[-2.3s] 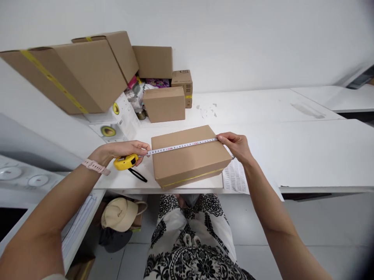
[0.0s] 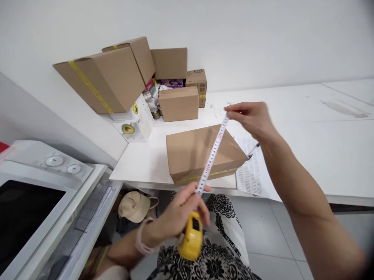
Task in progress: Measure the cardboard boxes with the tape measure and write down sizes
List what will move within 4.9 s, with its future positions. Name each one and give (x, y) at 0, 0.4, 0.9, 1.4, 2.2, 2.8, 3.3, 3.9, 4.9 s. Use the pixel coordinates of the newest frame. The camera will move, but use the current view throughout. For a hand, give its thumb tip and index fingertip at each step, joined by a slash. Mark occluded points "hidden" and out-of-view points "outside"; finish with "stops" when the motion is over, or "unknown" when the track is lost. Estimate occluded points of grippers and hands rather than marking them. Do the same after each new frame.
cardboard box with yellow tape stripe: (205, 154) (205, 154) (205, 154) (205, 154) (205, 154) (205, 154) (205, 154) (205, 145) (203, 142)
yellow tape measure: (191, 236) (244, 217) (238, 212) (238, 212) (237, 212) (236, 210) (169, 210) (162, 165) (217, 201)
left hand: (205, 192)/(210, 190) (231, 182)/(227, 172) (222, 176)/(219, 170) (222, 177)/(216, 168) (221, 176)/(216, 167) (222, 176)/(216, 167) (163, 188)/(158, 187) (164, 143)/(158, 140) (218, 171)/(213, 162)
right hand: (223, 114)/(224, 111) (203, 131)/(199, 126) (201, 132)/(199, 128) (196, 130)/(195, 129) (195, 130)/(193, 128) (195, 128)/(193, 125) (256, 150)/(247, 148) (240, 138)/(239, 130) (207, 118)/(204, 122)

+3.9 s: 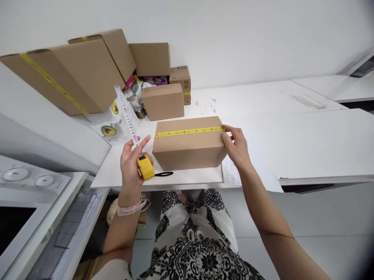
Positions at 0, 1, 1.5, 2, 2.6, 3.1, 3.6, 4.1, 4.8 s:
yellow tape measure: (146, 166) (202, 197) (202, 191) (202, 190) (204, 189) (208, 201) (245, 192) (232, 185) (229, 194)
black pen: (230, 149) (230, 149) (230, 149) (230, 149) (230, 149) (230, 149) (255, 137) (272, 128) (265, 142)
left hand: (145, 143)/(140, 140) (202, 168)/(198, 159) (201, 161)/(198, 150) (202, 160)/(198, 150) (203, 160)/(199, 150) (207, 165)/(204, 159) (257, 169)/(256, 172) (258, 180)/(255, 187) (253, 191)/(254, 195)
right hand: (223, 133)/(222, 125) (191, 115)/(189, 118) (190, 117)/(189, 119) (191, 117)/(188, 120) (192, 117)/(188, 120) (216, 100)/(211, 100) unknown

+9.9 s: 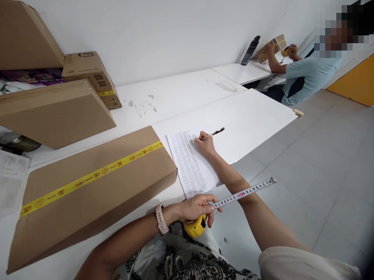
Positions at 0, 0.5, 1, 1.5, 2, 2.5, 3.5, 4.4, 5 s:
cardboard box with yellow tape stripe: (93, 192) (93, 192) (93, 192) (118, 191) (131, 186) (120, 201) stops
yellow tape measure: (196, 226) (195, 227) outside outside outside outside outside outside outside
black pen: (212, 134) (207, 142) (190, 156) stops
left hand: (217, 210)/(220, 213) (217, 209)/(220, 213) (162, 271)/(167, 259) outside outside (38, 275)/(51, 262) outside (4, 255)/outside (18, 254)/(5, 259)
right hand: (197, 140)/(203, 141) (196, 136)/(198, 137) (200, 136)/(194, 130) (176, 187)/(167, 166) (160, 147)/(160, 135) (143, 171)/(140, 164) (161, 142)/(165, 146) (151, 156)/(157, 147) (149, 157)/(155, 148)

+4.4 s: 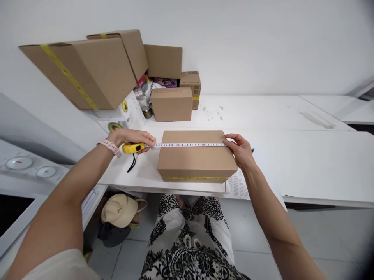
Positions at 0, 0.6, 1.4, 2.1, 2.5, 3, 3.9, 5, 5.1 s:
yellow tape measure: (134, 148) (138, 150) (139, 149) (141, 202) (214, 266) (213, 241) (206, 222) (164, 215) (153, 205)
left hand: (156, 148)/(149, 148) (160, 150)/(154, 150) (160, 150)/(154, 151) (172, 177)/(175, 179) (216, 211)/(219, 205) (210, 199)/(206, 184) (205, 186)/(199, 173) (157, 188)/(150, 177) (146, 186)/(139, 180)
right hand: (223, 141)/(227, 138) (221, 141)/(225, 139) (222, 141)/(225, 139) (248, 117)/(252, 117) (203, 122)/(206, 124) (189, 130)/(191, 132) (191, 131)/(190, 131) (230, 114)/(224, 110) (248, 135)/(241, 129)

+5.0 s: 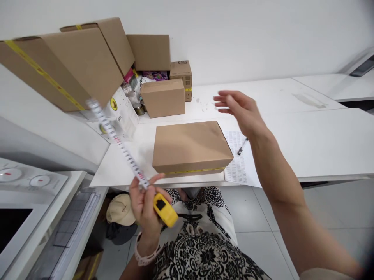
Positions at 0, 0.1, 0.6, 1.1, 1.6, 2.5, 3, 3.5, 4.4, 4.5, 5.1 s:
cardboard box with yellow tape stripe: (192, 149) (192, 149) (191, 153) (191, 150) (192, 152) (192, 152) (192, 152) (192, 152) (184, 140) (182, 141) (184, 137)
yellow tape measure: (165, 210) (154, 202) (148, 203) (161, 214) (214, 229) (212, 219) (211, 220) (209, 218) (144, 170) (145, 170) (158, 178)
black pen: (243, 146) (243, 146) (243, 146) (243, 146) (243, 146) (243, 146) (243, 146) (243, 146) (243, 146) (243, 146) (250, 143)
left hand: (156, 185)/(147, 175) (145, 184)/(137, 179) (148, 175)/(142, 167) (156, 178)/(150, 168) (210, 187)/(210, 177) (208, 178)/(205, 165) (208, 178)/(203, 164) (209, 179)/(206, 166) (153, 152)/(149, 143) (153, 154)/(149, 146) (155, 158)/(146, 150)
right hand: (223, 102)/(216, 98) (243, 122)/(235, 117) (229, 169)/(232, 147) (232, 147)/(233, 135) (203, 120)/(195, 118) (196, 121)/(191, 129) (196, 118)/(191, 127) (196, 118)/(191, 127) (221, 150)/(212, 134) (220, 153)/(213, 133) (245, 138)/(246, 140)

